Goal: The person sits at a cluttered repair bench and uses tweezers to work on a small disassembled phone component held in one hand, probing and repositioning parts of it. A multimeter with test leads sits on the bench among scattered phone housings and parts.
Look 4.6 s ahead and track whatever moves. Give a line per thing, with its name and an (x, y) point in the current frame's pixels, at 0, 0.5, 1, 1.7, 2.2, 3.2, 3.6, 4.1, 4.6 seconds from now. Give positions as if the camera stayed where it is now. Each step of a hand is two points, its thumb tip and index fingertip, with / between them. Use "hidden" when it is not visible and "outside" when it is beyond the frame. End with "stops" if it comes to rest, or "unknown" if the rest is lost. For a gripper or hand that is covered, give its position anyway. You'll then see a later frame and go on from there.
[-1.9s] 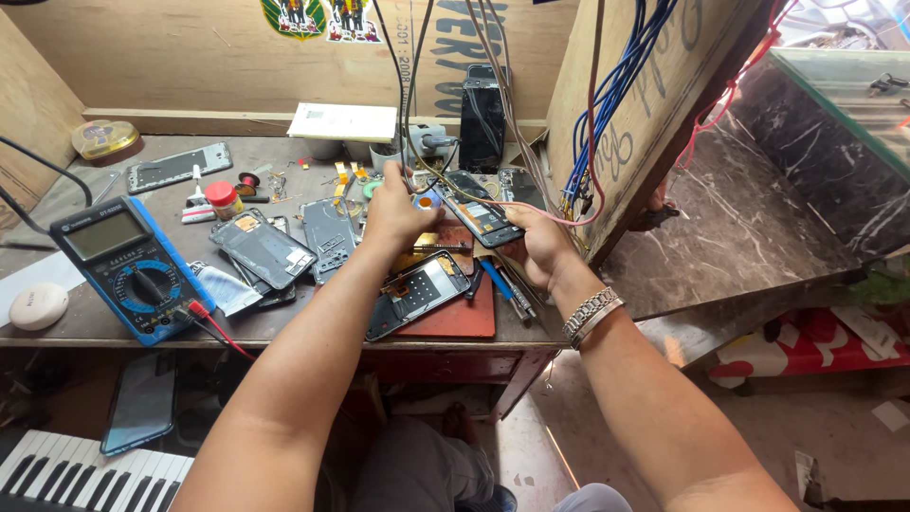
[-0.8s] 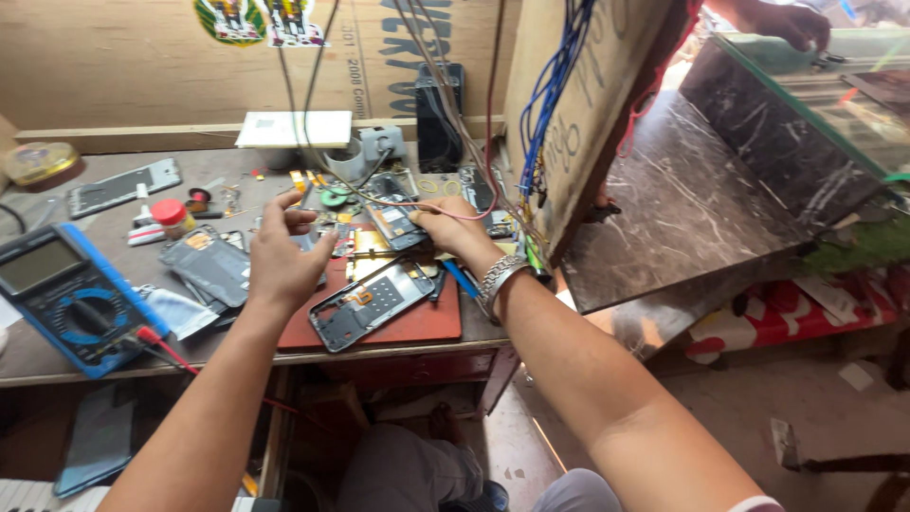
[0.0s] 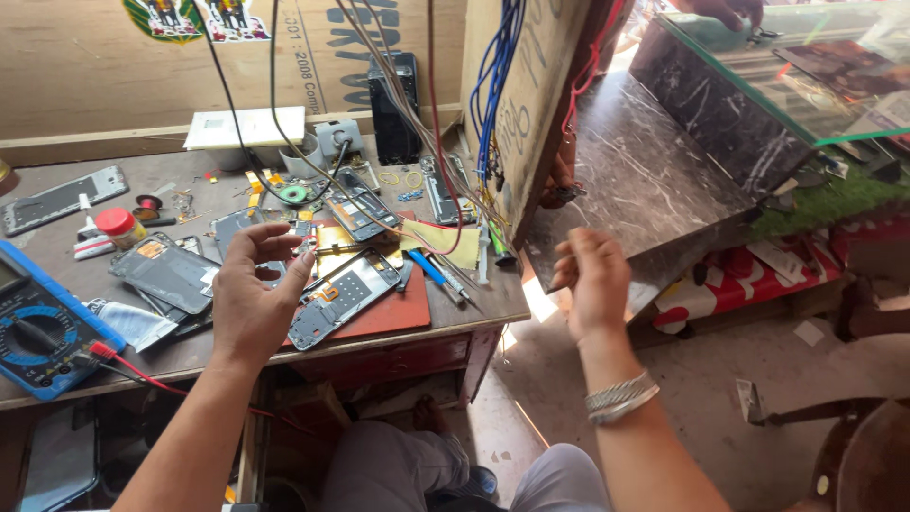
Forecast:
black phone camera housing: hidden (591, 202) (508, 290) (435, 344) (419, 338) (418, 368) (412, 367) (401, 367) (392, 357)
small black camera lens cover: hidden hidden hidden (461, 334) (449, 327) (388, 280) (407, 281) stops
left hand: (310, 256)/(285, 229) (395, 306)/(383, 284) (470, 329)/(458, 298) (432, 363)/(428, 331) (414, 352)/(411, 335) (412, 376)/(406, 368) (406, 374)/(400, 368) (394, 371)/(385, 369) (378, 362)/(381, 357)
right hand: (575, 229)/(571, 229) (607, 181)/(606, 177) (531, 290)/(530, 276) (483, 340)/(483, 330) (468, 345)/(466, 330) (404, 285)/(402, 272) (439, 308)/(439, 298) (473, 271)/(471, 266) (475, 252)/(473, 240)

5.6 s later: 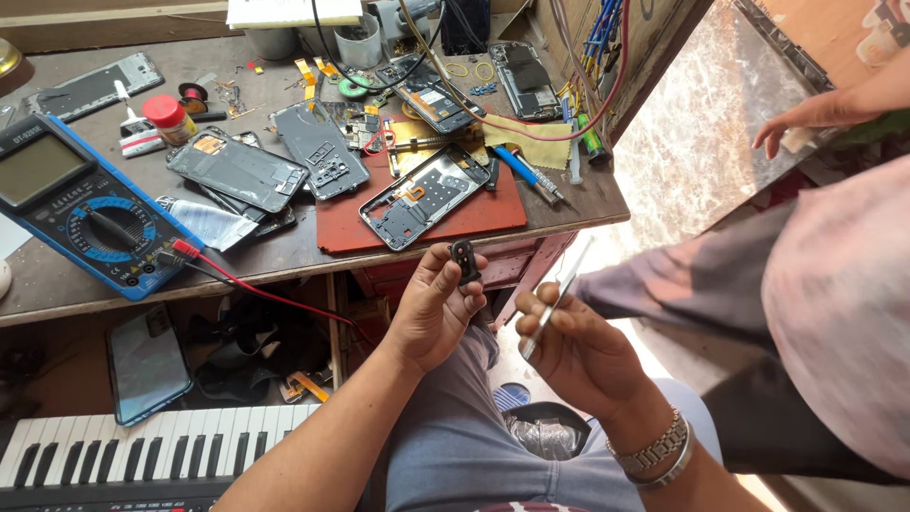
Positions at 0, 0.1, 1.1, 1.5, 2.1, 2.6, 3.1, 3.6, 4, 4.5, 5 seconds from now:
black phone camera housing: (464, 260) (463, 261) (482, 266) (482, 264) (486, 268) (487, 269) (484, 267) (485, 271) (481, 264) (495, 270) (496, 266)
left hand: (450, 267)/(452, 252) (450, 268)/(454, 254) (484, 274)/(480, 245) (485, 273)/(481, 245) (486, 275)/(486, 252) (490, 277)/(492, 254) (485, 277)/(484, 249) (489, 279)/(491, 254) (478, 270)/(472, 243) (482, 276)/(484, 262) (485, 279)/(492, 258)
right hand: (562, 315)/(548, 296) (554, 291)/(545, 282) (511, 279)/(516, 269) (506, 274)/(510, 266) (502, 276)/(505, 264) (503, 278)/(510, 271) (503, 278)/(508, 269) (501, 276)/(507, 267) (514, 278)/(523, 271) (506, 284)/(521, 263) (514, 278)/(514, 261)

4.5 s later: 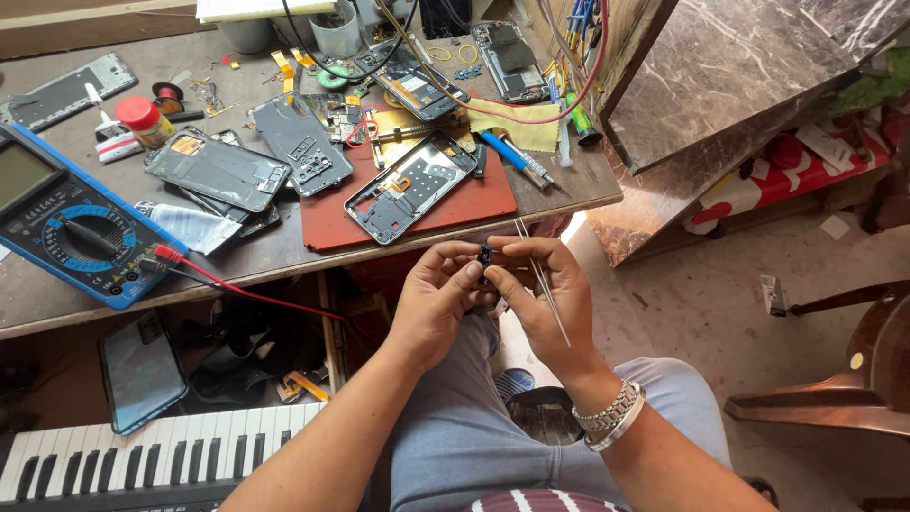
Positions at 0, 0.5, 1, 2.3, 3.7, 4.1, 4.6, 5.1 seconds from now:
metal tweezers: (543, 283) (538, 282) (532, 294) (520, 299) (634, 279) (589, 282) (573, 291) (566, 288)
left hand: (472, 265)/(473, 250) (475, 268)/(480, 246) (458, 261)/(462, 240) (466, 265)/(460, 248) (452, 258)/(469, 244) (459, 261)/(475, 247) (459, 263)/(472, 246) (479, 271)/(472, 236)
right hand: (495, 272)/(509, 250) (502, 266)/(501, 249) (504, 272)/(505, 258) (490, 275)/(496, 267) (674, 245)/(599, 258) (559, 265)/(553, 257) (538, 277)/(537, 264) (537, 272)/(528, 263)

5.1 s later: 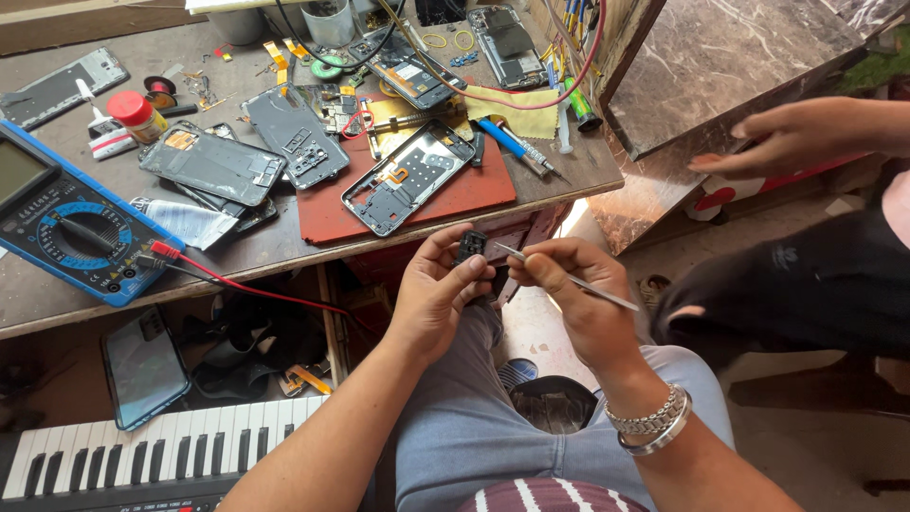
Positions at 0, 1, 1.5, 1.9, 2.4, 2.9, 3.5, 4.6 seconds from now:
black phone camera housing: (472, 249) (475, 254) (474, 256) (470, 253) (457, 267) (454, 273) (452, 275) (471, 277)
metal tweezers: (566, 276) (537, 281) (531, 282) (538, 288) (537, 300) (528, 301) (521, 305) (544, 300)
left hand: (479, 261)/(471, 226) (482, 262)/(478, 235) (479, 262)/(478, 238) (474, 257)/(473, 232) (438, 267)/(444, 259) (434, 271)/(440, 263) (440, 277)/(440, 261) (468, 290)/(463, 279)
right hand: (536, 261)/(528, 252) (500, 269)/(497, 256) (492, 265)/(493, 256) (499, 273)/(502, 260) (499, 297)/(504, 279) (491, 298)/(495, 279) (489, 305)/(493, 287) (507, 296)/(511, 278)

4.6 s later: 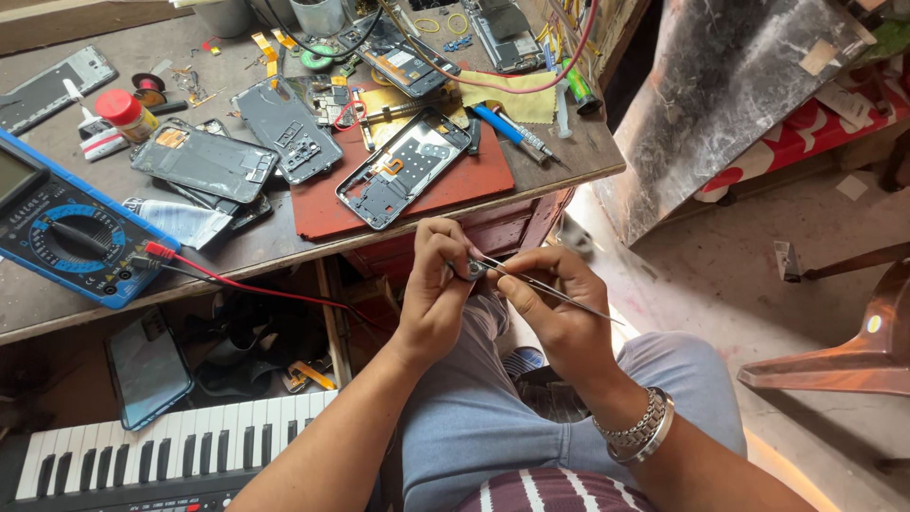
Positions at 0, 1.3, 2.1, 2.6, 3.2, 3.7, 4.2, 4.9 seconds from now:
metal tweezers: (546, 289) (533, 285) (521, 308) (519, 304) (510, 310) (520, 297) (535, 292) (540, 291)
left hand: (469, 280)/(463, 270) (464, 272)/(458, 266) (469, 269)/(459, 242) (454, 268)/(454, 232) (453, 268)/(448, 236) (457, 270)/(452, 241) (454, 262)/(451, 229) (463, 275)/(476, 233)
right hand: (508, 285)/(511, 267) (492, 273)/(492, 266) (482, 287)/(492, 277) (480, 285)/(490, 274) (471, 292)/(478, 283) (480, 279)/(488, 269) (498, 283)/(506, 273) (496, 283)/(500, 273)

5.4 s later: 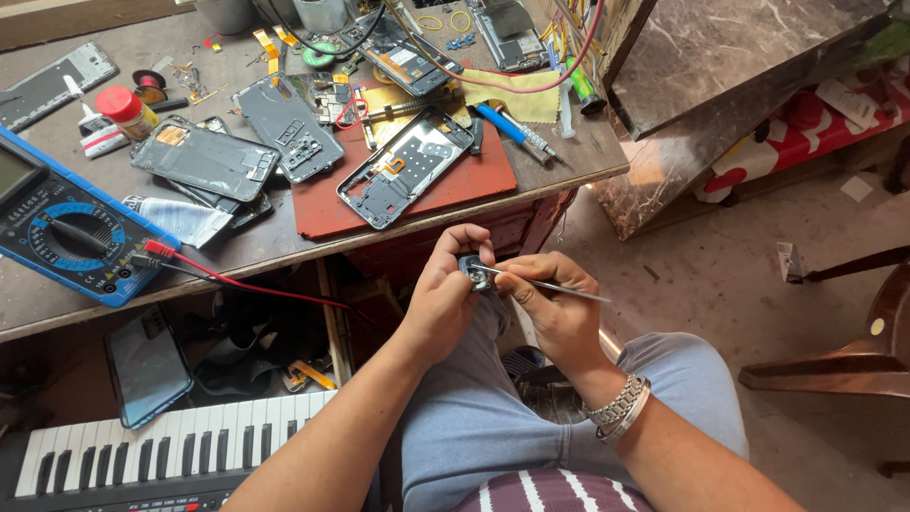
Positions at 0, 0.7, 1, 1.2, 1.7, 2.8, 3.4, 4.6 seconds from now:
black phone camera housing: (476, 273) (475, 270) (469, 266) (481, 279) (489, 284) (493, 289) (494, 283) (496, 264)
metal tweezers: (542, 284) (545, 274) (571, 287) (539, 294) (538, 303) (546, 301) (547, 297) (567, 271)
left hand: (473, 279)/(484, 236) (473, 279)/(477, 238) (470, 265)/(472, 230) (481, 277)/(491, 247) (483, 278)/(498, 249) (487, 286)/(497, 252) (486, 281)/(491, 250) (503, 275)/(503, 247)
right hand: (505, 281)/(510, 273) (510, 269)/(513, 269) (527, 270)/(526, 258) (497, 297)/(511, 285) (499, 285)/(520, 290) (503, 284)/(534, 293) (504, 281)/(534, 290) (519, 259)/(546, 260)

